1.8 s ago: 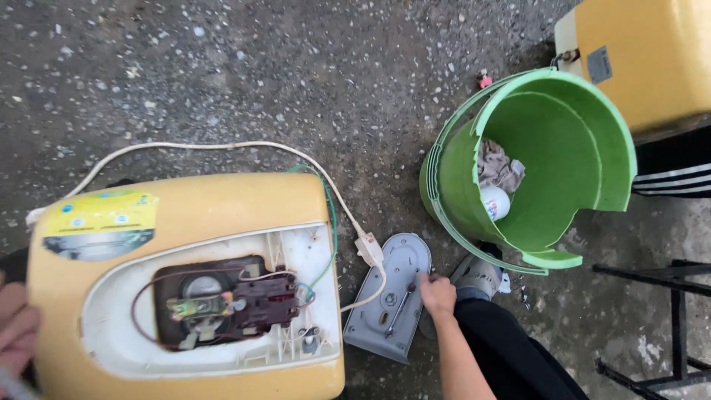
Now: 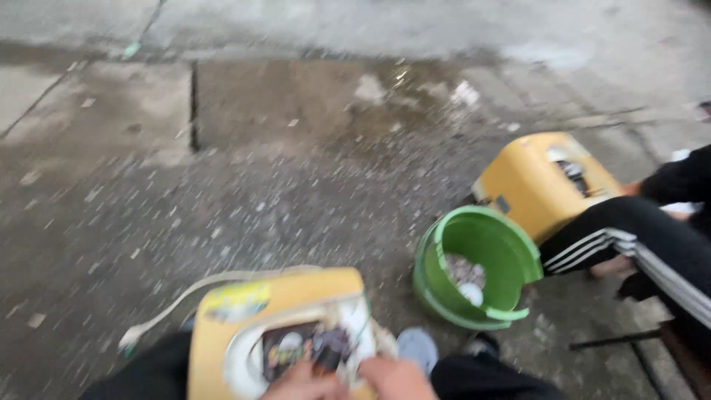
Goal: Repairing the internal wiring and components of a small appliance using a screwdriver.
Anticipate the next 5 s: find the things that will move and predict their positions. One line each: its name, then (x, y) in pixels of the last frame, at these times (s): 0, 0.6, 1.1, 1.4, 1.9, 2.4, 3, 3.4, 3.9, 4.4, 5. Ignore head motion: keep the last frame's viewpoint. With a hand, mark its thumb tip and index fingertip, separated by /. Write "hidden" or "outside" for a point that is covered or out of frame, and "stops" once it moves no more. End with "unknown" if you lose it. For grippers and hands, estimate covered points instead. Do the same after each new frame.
dark-handled screwdriver: (327, 362) (297, 341) (310, 345) (311, 352) (290, 344) (258, 332) (308, 362) (309, 364) (316, 346) (317, 349) (282, 315)
dark purple thermostat block: (331, 342) (331, 342) (331, 342) (331, 342) (331, 342) (331, 342) (331, 342) (331, 342) (331, 342) (331, 342) (324, 320)
small dark metal fitting: hidden (361, 329) (353, 336) (353, 335) (362, 324) (364, 312) (368, 318) (363, 340) (359, 345) (351, 346) hidden
left hand: (335, 377)/(331, 358) (322, 326)/(327, 327) (336, 333)/(338, 334) (337, 337)/(339, 335) (308, 314)/(312, 309) (264, 291)/(275, 290) (328, 326)/(334, 333) (328, 331)/(337, 336) (339, 346)/(338, 350) (340, 349)/(339, 353) (285, 331)/(279, 332)
right hand: (347, 388)/(362, 367) (359, 344)/(359, 322) (365, 345)/(354, 327) (358, 346)/(355, 316) (367, 331)/(357, 312) (371, 319)/(366, 304) (363, 333)/(352, 310) (338, 342)/(334, 337) (370, 323)/(364, 325) (364, 330)/(344, 335) (382, 308)/(379, 299)

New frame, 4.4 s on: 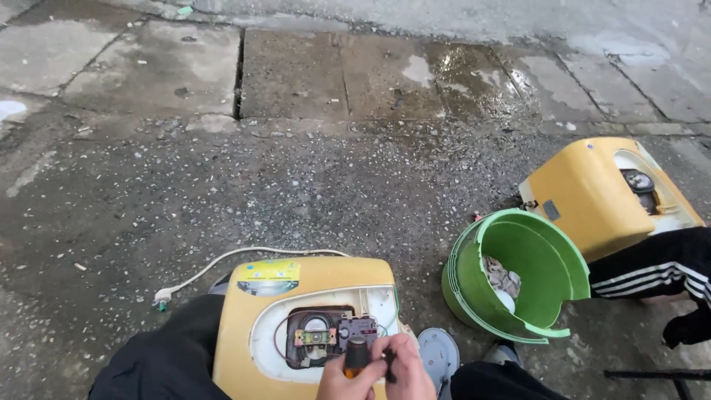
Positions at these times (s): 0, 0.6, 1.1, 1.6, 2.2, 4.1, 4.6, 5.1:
dark-handled screwdriver: (355, 361) (323, 319) (323, 310) (325, 312) (326, 314) hidden (230, 313) (279, 269)
left hand: (380, 366)/(378, 369) (325, 336)/(318, 336) (330, 324)/(321, 328) (330, 328)/(324, 333) (333, 330)/(327, 329) unknown
right hand: (405, 348)/(383, 350) (424, 328)/(422, 318) (419, 327)/(413, 321) (425, 328)/(410, 328) (421, 327)/(407, 325) (443, 392)/(443, 392) (413, 389)/(413, 387) (450, 380)/(450, 374)

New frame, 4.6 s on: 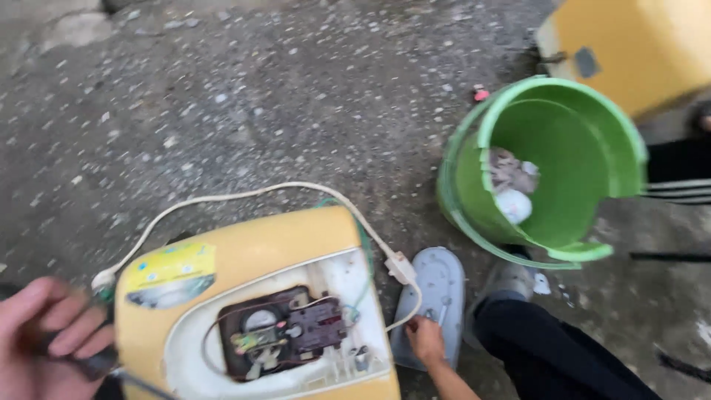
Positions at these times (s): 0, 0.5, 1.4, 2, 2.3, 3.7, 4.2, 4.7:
dark-handled screwdriver: (91, 361) (115, 310) (117, 285) (114, 281) (116, 283) (279, 319) (287, 313) (282, 301)
small metal screw: hidden (446, 337) (368, 311) (366, 313) (366, 320) (353, 324) stops
left hand: (41, 287)/(48, 300) (98, 250)/(115, 246) (118, 226)/(137, 230) (117, 221)/(134, 229) (117, 223)/(136, 228) (296, 323)/(294, 313) (305, 316)/(295, 312) (289, 285)/(275, 295)
right hand: (413, 331)/(412, 327) (451, 350)/(451, 341) (377, 324)/(375, 314) (374, 321)/(374, 319) (373, 321)/(373, 320) (356, 335)/(358, 329) stops

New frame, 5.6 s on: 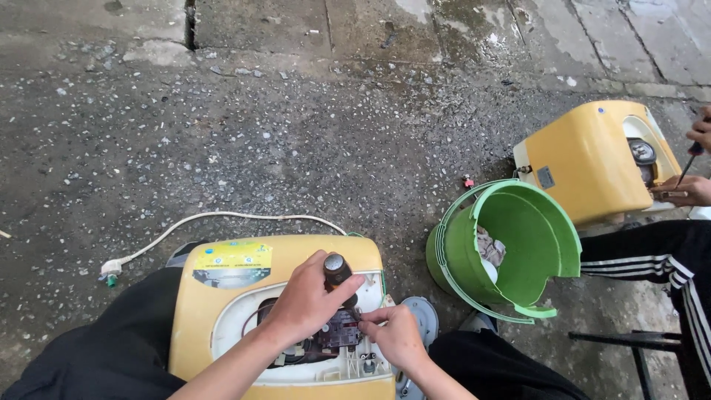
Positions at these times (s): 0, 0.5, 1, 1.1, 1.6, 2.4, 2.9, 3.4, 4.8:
dark-handled screwdriver: (345, 289) (344, 289) (359, 316) (365, 322) (384, 335) (392, 320) (383, 311) (384, 307) hidden
left hand: (357, 280)/(338, 289) (361, 284)/(344, 288) (369, 329)/(369, 307) (371, 336)/(371, 306) (394, 347)/(397, 321) (390, 336)/(410, 313) (395, 325)/(403, 295) (393, 320)/(398, 295) (357, 288)/(357, 295)
right hand: (364, 328)/(362, 326) (363, 328)/(361, 326) (369, 332)/(362, 328) (369, 333)/(364, 325) (369, 331)/(368, 322) (380, 321)/(375, 306) (375, 317)/(373, 295) (368, 318)/(374, 299) (370, 326)/(373, 305)

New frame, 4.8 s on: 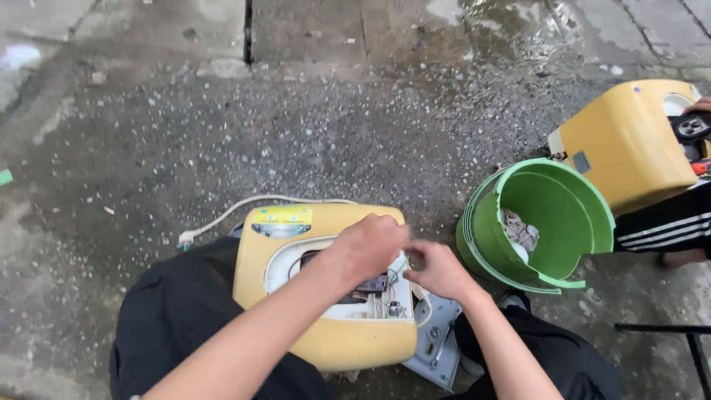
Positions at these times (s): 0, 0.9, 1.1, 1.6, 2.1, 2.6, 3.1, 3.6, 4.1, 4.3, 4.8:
dark-handled screwdriver: hidden hidden hidden hidden (348, 242) (354, 248) (363, 246) (354, 237) (360, 245) stops
dark purple thermostat block: (372, 283) (382, 285) (385, 287) (389, 286) (375, 277) (372, 273) (374, 272) (368, 272) (369, 272) (369, 271) (356, 274)
left hand: (390, 241)/(389, 245) (408, 248)/(402, 252) (410, 258)/(401, 254) (414, 252)/(407, 250) (335, 267)/(341, 244) (342, 272)/(338, 266) (352, 272)/(348, 265) (336, 264)/(334, 256) (345, 273)/(344, 264) stops
right hand: (403, 278)/(406, 262) (398, 286)/(393, 258) (400, 290)/(394, 269) (403, 294)/(398, 276) (405, 286)/(397, 265) (401, 282)/(395, 265) (401, 282)/(395, 266) (398, 281)/(392, 264) (398, 278)/(393, 263) (397, 277)/(391, 261) (367, 278)/(359, 261)

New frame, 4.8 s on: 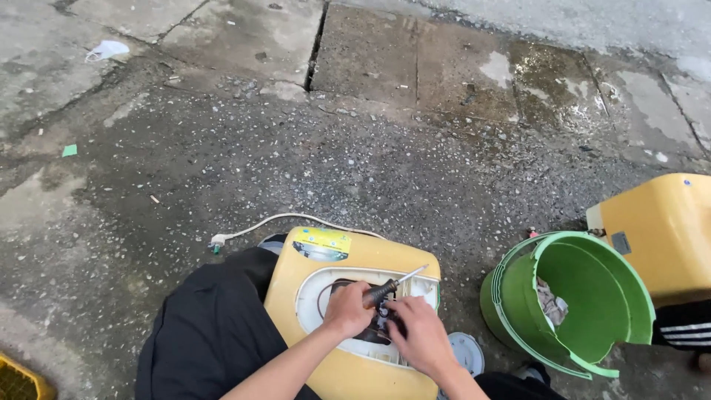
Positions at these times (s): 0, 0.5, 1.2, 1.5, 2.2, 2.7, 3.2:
dark-handled screwdriver: (389, 288) (382, 279) (379, 269) (391, 276) (388, 277) (382, 272) (391, 277)
dark purple thermostat block: (386, 320) (389, 313) (384, 308) (384, 313) (390, 310) (387, 305) (390, 310)
left hand: (367, 312)/(368, 300) (370, 308)/(368, 299) (373, 306)/(372, 288) (372, 307)/(372, 296) (376, 307)/(374, 300) (372, 301)/(367, 299) (377, 299)/(373, 300)

